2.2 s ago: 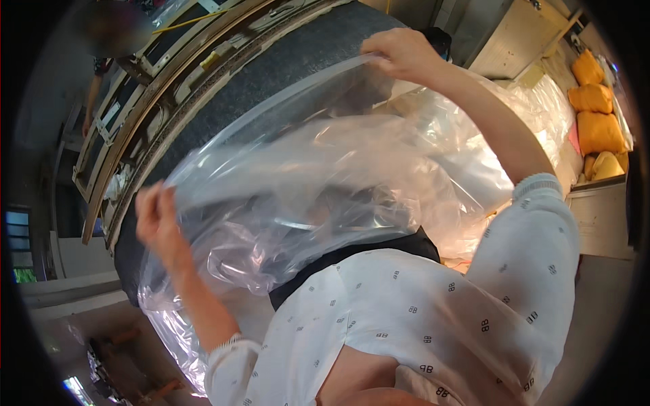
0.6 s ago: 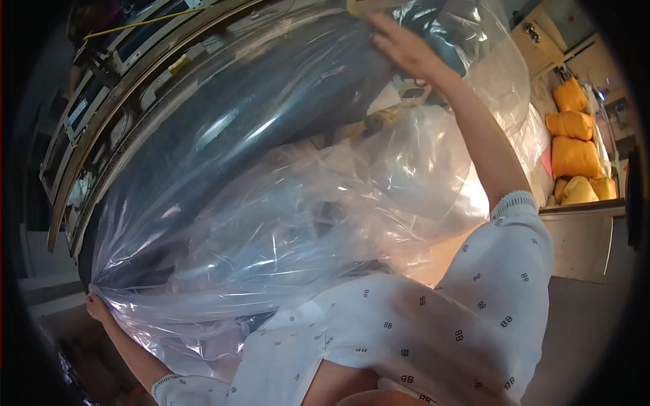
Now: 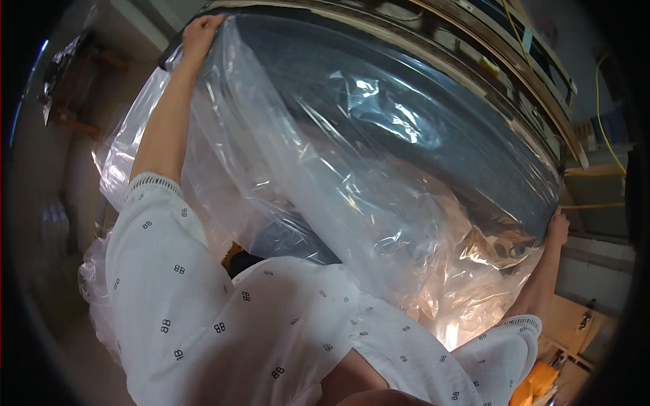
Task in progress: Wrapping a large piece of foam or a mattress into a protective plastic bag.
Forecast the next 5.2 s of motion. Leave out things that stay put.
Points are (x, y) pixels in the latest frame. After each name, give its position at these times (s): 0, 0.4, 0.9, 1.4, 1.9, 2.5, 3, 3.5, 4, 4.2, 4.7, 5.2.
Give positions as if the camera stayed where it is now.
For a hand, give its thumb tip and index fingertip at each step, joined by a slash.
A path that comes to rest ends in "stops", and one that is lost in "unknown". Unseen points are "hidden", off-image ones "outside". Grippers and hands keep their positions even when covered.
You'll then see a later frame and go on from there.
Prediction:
large clear plastic bag: (335, 173) (335, 182) (381, 235) (399, 204) (358, 166) (370, 186) (403, 193) (406, 170) (400, 176) (399, 173) (386, 180) (373, 146)
left hand: (222, 17)/(216, 19) (220, 6)/(215, 8) (230, 6)/(224, 7) (218, 10)/(213, 12) (214, 7)/(208, 10) (216, 6)/(210, 7) (220, 10)/(217, 11) (188, 30)/(191, 26) (145, 51)/(149, 45) (146, 55)/(149, 49) (120, 103)/(121, 99) (198, 14)/(198, 14)
right hand: (556, 202)/(560, 206) (350, 265)/(353, 228) (477, 387)/(483, 384) (557, 281)/(562, 276) (446, 268)/(452, 267) (450, 248)/(452, 248) (480, 318)/(473, 314) (548, 180)/(549, 180) (537, 172)/(537, 175) (537, 162)/(539, 163) (530, 150)/(532, 148) (550, 163)/(549, 161)

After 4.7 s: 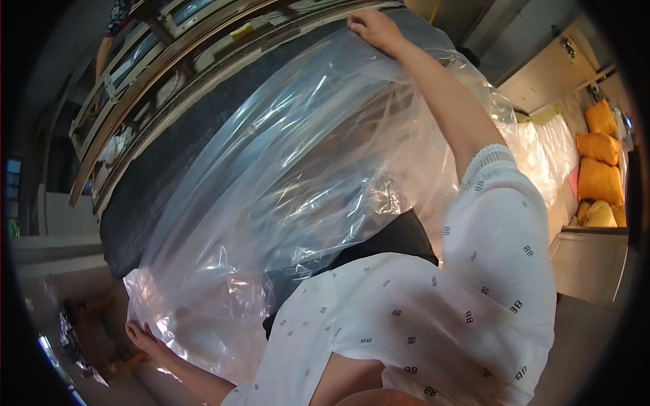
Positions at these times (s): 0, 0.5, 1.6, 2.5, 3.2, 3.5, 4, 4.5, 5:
large clear plastic bag: (289, 188) (263, 177) (273, 145) (290, 158) (338, 192) (315, 221) (346, 226) (335, 163) (277, 194)
left hand: (127, 325)/(126, 322) (103, 229)/(103, 228) (94, 217)/(97, 216) (101, 180)/(96, 170) (118, 269)/(115, 257) (65, 320)/(63, 313) (134, 186)/(134, 189) (112, 229)/(118, 234) (114, 226)/(117, 228)
right hand: (353, 26)/(354, 21) (384, 8)/(383, 7) outside (391, 45)/(404, 57) (416, 76)/(406, 67) (415, 99)/(403, 88) (552, 246)/(553, 244) (456, 31)/(457, 25) (422, 19)/(421, 17)

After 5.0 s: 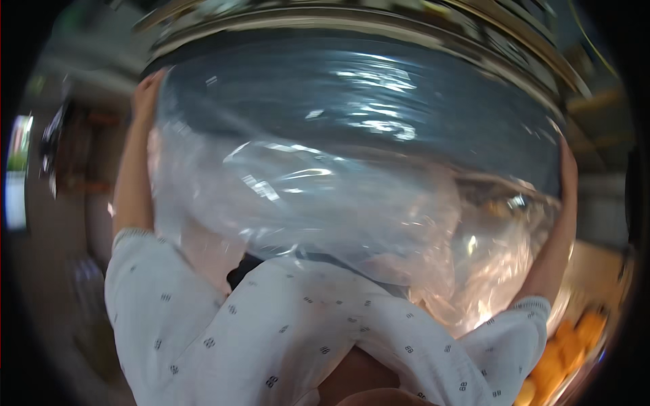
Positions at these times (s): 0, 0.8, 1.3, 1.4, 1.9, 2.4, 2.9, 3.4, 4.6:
large clear plastic bag: (340, 173) (303, 176) (327, 155) (332, 153) (330, 155) (369, 155) (365, 162) (364, 169) (340, 189)
left hand: (156, 79)/(157, 81) (170, 54)/(171, 61) (177, 50)/(172, 51) (174, 53)/(169, 55) (175, 50)/(170, 53) (162, 63)/(162, 64) (157, 68)/(158, 70) (152, 97)/(155, 95) (102, 169)/(105, 162)
right hand: (560, 135)/(558, 131) (457, 231)/(459, 216) (388, 198)/(392, 188) (391, 196)/(395, 189) (353, 213)/(354, 206) (547, 217)/(556, 198) (502, 235)/(492, 226) (530, 190)/(535, 192) (515, 86)/(514, 85)

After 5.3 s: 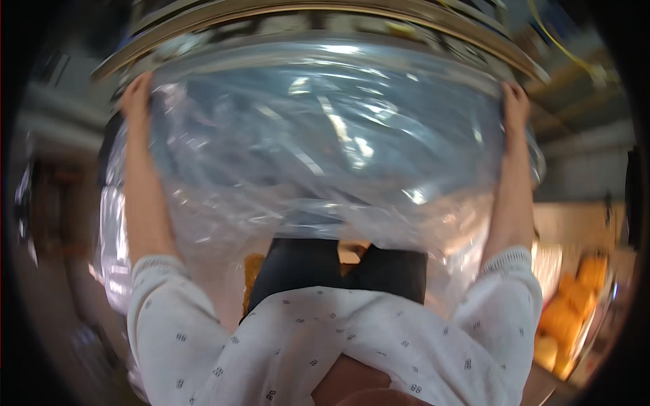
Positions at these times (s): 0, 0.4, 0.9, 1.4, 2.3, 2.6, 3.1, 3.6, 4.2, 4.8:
large clear plastic bag: (325, 147) (300, 151) (291, 148) (303, 179) (395, 252) (426, 250) (442, 247) (407, 189) (406, 207) (383, 200)
left hand: (147, 74)/(148, 74) (150, 74)/(146, 81) (137, 81)/(143, 82) (47, 182)/(44, 173) (394, 148)/(397, 131) (473, 167)/(473, 158) (469, 177)/(476, 172) (149, 104)/(153, 96) (118, 110)/(117, 106) (96, 148)/(94, 149)
right hand: (507, 86)/(506, 86) (515, 82)/(521, 91) (529, 86)/(527, 85) (490, 108)/(489, 102) (463, 185)/(469, 164) (468, 201)/(471, 175) (493, 216)/(475, 188) (505, 147)/(519, 137) (570, 206)/(573, 203) (523, 167)/(531, 153)

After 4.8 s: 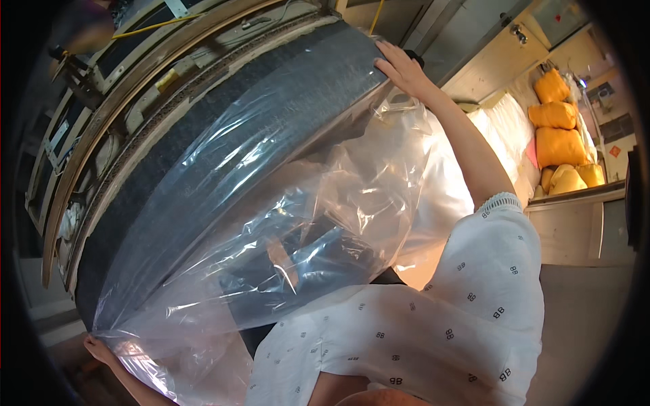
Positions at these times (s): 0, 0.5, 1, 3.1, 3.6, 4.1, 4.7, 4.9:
large clear plastic bag: (274, 213) (223, 243) (229, 225) (265, 213) (265, 212) (265, 223) (269, 235) (273, 242)
left hand: (86, 332)/(86, 333) (76, 307)/(75, 310) (72, 288)/(73, 288) (73, 309)/(73, 309) (96, 350)/(97, 355) (108, 353)/(110, 355) (123, 368)/(123, 366) (122, 372)/(122, 367)
right hand: (380, 69)/(380, 50) (358, 24)/(362, 30) (268, 316)/(256, 304) (464, 8)/outside (357, 65)/(366, 48) (351, 68)/(355, 50) (355, 81)/(354, 58) (362, 68)/(362, 63)

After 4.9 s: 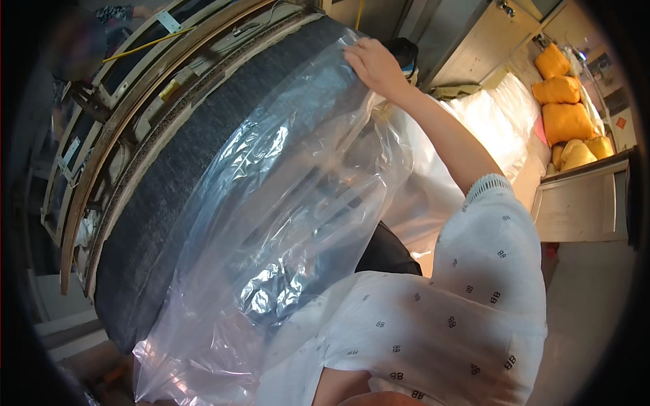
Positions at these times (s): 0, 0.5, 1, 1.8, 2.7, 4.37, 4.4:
large clear plastic bag: (279, 228) (286, 240) (245, 230) (255, 231) (197, 232) (171, 262) (173, 267)
left hand: (140, 370)/(141, 366) (143, 392)/(142, 385) (94, 351)/(93, 352) (101, 355)/(100, 354) (82, 299)/(83, 298) (82, 317)/(88, 314) (84, 321)/(91, 317)
right hand: (349, 58)/(350, 53) (347, 50)/(345, 45) (388, 7)/(394, 3) (290, 110)/(273, 92) outside (332, 21)/(339, 15) (338, 24)/(345, 18)

